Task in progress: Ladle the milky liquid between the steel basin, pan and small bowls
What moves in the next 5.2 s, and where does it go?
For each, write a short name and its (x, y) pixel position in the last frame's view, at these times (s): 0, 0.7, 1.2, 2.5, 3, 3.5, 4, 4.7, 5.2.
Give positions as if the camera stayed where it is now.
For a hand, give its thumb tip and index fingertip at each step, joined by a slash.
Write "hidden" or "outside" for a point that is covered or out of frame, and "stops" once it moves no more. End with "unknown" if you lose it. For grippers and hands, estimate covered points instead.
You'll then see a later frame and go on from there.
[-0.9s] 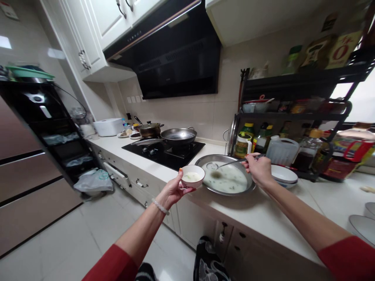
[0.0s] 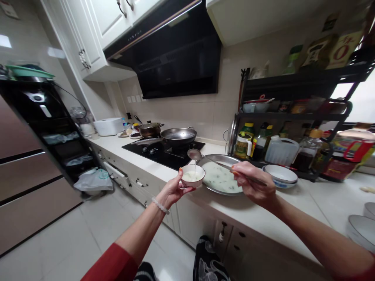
steel ladle: (216, 162) (230, 170) (231, 165) (225, 162) (228, 171) (232, 166) (230, 157) (216, 159) (228, 165)
right hand: (238, 176)/(232, 171) (239, 165)/(239, 167) (248, 158)/(249, 159) (241, 161)/(238, 160) (241, 164)/(239, 167) (246, 160)/(247, 161) (247, 149)/(249, 150) (238, 170)/(234, 164) (238, 161)/(237, 163)

